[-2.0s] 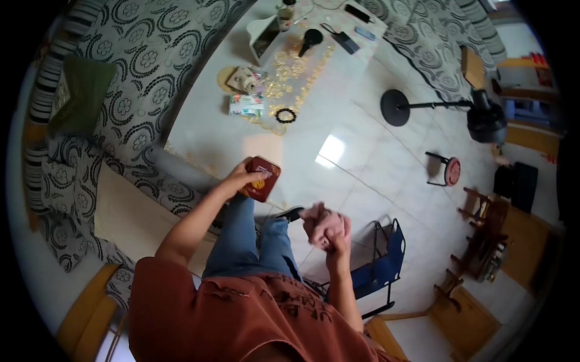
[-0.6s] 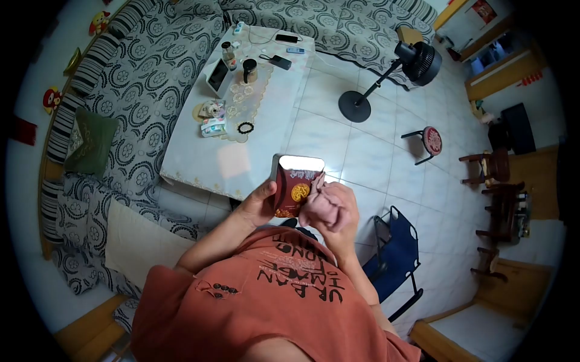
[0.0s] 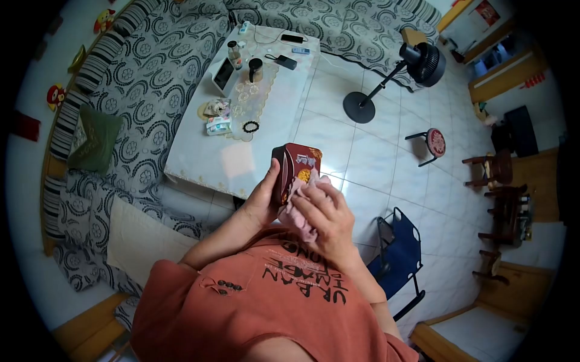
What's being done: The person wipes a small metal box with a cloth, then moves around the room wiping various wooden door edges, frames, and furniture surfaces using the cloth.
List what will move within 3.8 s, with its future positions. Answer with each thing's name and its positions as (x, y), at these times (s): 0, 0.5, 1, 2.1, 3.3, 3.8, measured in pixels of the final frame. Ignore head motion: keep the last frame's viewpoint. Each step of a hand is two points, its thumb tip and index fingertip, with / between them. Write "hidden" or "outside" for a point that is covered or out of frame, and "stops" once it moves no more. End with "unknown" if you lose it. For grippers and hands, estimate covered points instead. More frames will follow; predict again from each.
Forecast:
dark red metal tin box: (296, 171) (296, 182) (296, 177) (309, 217) (297, 170) (290, 167)
pink cloth: (302, 208) (314, 199) (313, 203) (340, 182) (346, 197) (331, 222)
left hand: (270, 156)/(309, 166) (282, 171)/(306, 170) (272, 163)/(302, 160) (291, 208)/(320, 196) (276, 160)/(303, 152) (258, 160)/(292, 148)
right hand: (301, 219)/(298, 195) (304, 210)/(314, 181) (303, 212)/(317, 184) (331, 187)/(332, 167) (334, 193)/(355, 178) (315, 217)/(325, 204)

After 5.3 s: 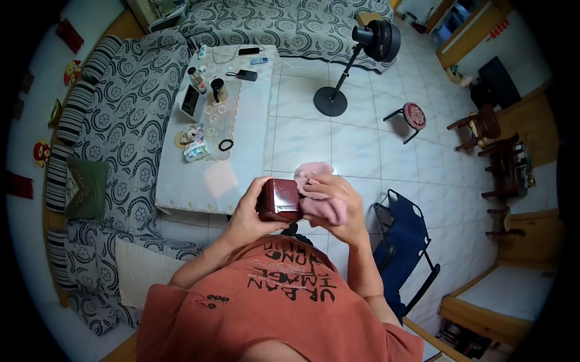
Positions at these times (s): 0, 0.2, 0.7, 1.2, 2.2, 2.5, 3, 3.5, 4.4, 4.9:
dark red metal tin box: (280, 200) (272, 206) (281, 207) (283, 212) (296, 230) (298, 226) (239, 200) (200, 206) (190, 184) (187, 177)
pink cloth: (320, 193) (298, 202) (361, 206) (330, 216) (337, 223) (327, 209) (315, 211) (278, 213) (232, 199) (255, 222)
left hand: (289, 226)/(277, 181) (290, 217)/(283, 183) (278, 231)/(266, 189) (284, 237)/(277, 192) (293, 258)/(300, 195) (289, 250)/(292, 192) (237, 211)/(231, 186) (199, 205)/(190, 202) (189, 182)/(183, 179) (195, 183)/(194, 178)
right hand: (306, 215)/(311, 184) (288, 213)/(287, 187) (344, 213)/(348, 191) (320, 226)/(320, 190) (334, 222)/(317, 203) (321, 201)/(308, 189) (315, 194)/(309, 194) (279, 194)/(276, 200) (237, 184)/(233, 191) (261, 205)/(261, 205)

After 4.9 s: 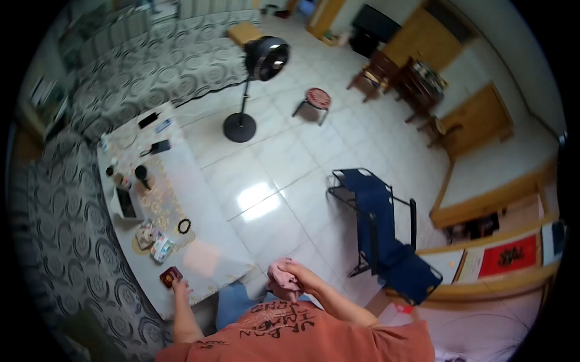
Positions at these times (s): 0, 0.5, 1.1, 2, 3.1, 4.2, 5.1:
pink cloth: (284, 278) (371, 261) (377, 231) (373, 168) (389, 102) (404, 82) (408, 71)
left hand: (184, 278)/(178, 273) (254, 259)/(250, 254) (330, 222)/(327, 221) (372, 156)/(370, 156) (388, 96)/(387, 97) (391, 76)/(392, 77) (394, 60)/(395, 61)
right hand: (280, 263)/(275, 262) (377, 248)/(368, 251) (386, 219)/(377, 217) (387, 167)/(382, 164) (396, 104)/(398, 104) (408, 82)/(404, 82) (409, 71)/(409, 71)

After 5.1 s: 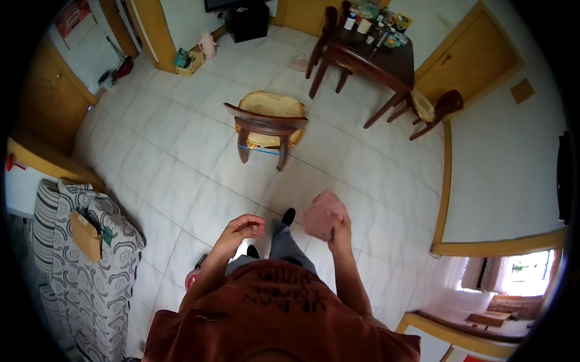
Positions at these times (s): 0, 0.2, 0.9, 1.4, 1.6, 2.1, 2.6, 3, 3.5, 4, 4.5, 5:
pink cloth: (323, 214) (326, 173) (277, 128) (289, 133) (297, 120) (296, 126) (301, 120) (300, 123) (295, 122) (308, 151) (364, 203) (406, 247)
left hand: (255, 224)/(261, 219) (245, 198)/(250, 190) (266, 114)/(270, 104) (271, 125)/(281, 115) (271, 126)/(279, 117) (269, 128)/(275, 123) (269, 127)/(276, 122) (265, 129)/(275, 122) (265, 127)/(277, 120) (270, 128)/(279, 124) (312, 146)/(316, 144) (354, 162)/(353, 162)
right hand: (327, 211)/(329, 198) (334, 165)/(332, 158) (293, 126)/(285, 123) (303, 130)/(301, 125) (307, 119)/(307, 118) (284, 121)/(291, 120) (289, 116)/(301, 117) (292, 119)/(302, 119) (303, 122)/(312, 128) (320, 149)/(313, 144) (370, 204)/(369, 195) (411, 248)/(410, 241)

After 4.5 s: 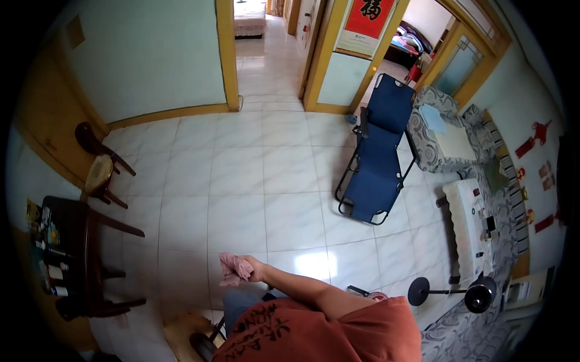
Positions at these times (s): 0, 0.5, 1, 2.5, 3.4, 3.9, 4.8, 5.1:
pink cloth: (235, 269) (258, 195) (290, 154) (325, 77) (303, 55) (309, 33) (314, 25) (316, 20)
left hand: (206, 326)/(201, 321) (191, 272)/(191, 270) (197, 157)/(196, 157) (296, 52)/(298, 52) (309, 14)/(311, 9) outside stops
right hand: (233, 262)/(224, 266) (257, 187)/(250, 190) (294, 147)/(286, 147) (330, 77)/(328, 74) (309, 54)/(306, 55) (313, 31)/(314, 35) (316, 28)/(318, 30) (316, 21)/(319, 22)

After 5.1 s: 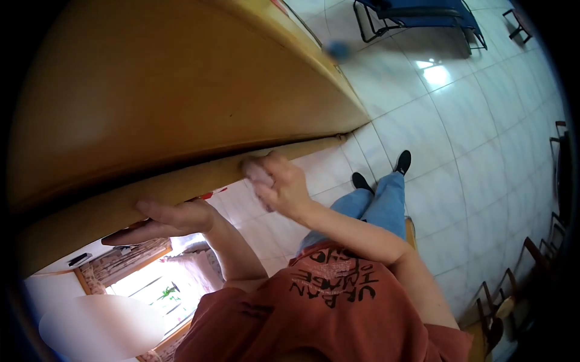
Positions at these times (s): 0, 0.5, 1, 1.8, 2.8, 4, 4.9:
pink cloth: (257, 176) (264, 173) (278, 171) (156, 208) (180, 211) (138, 232) (134, 234)
left hand: (141, 204)/(102, 230) (141, 233)/(101, 233) (150, 252)/(107, 234) (153, 273)/(111, 235) (154, 270)/(119, 222) (153, 259)/(114, 231) (171, 265)/(116, 241)
right hand: (261, 176)/(261, 161) (261, 174)/(257, 160) (272, 167)/(267, 155) (169, 216)/(147, 194) (187, 207)/(166, 190) (149, 228)/(113, 217) (151, 233)/(116, 224)

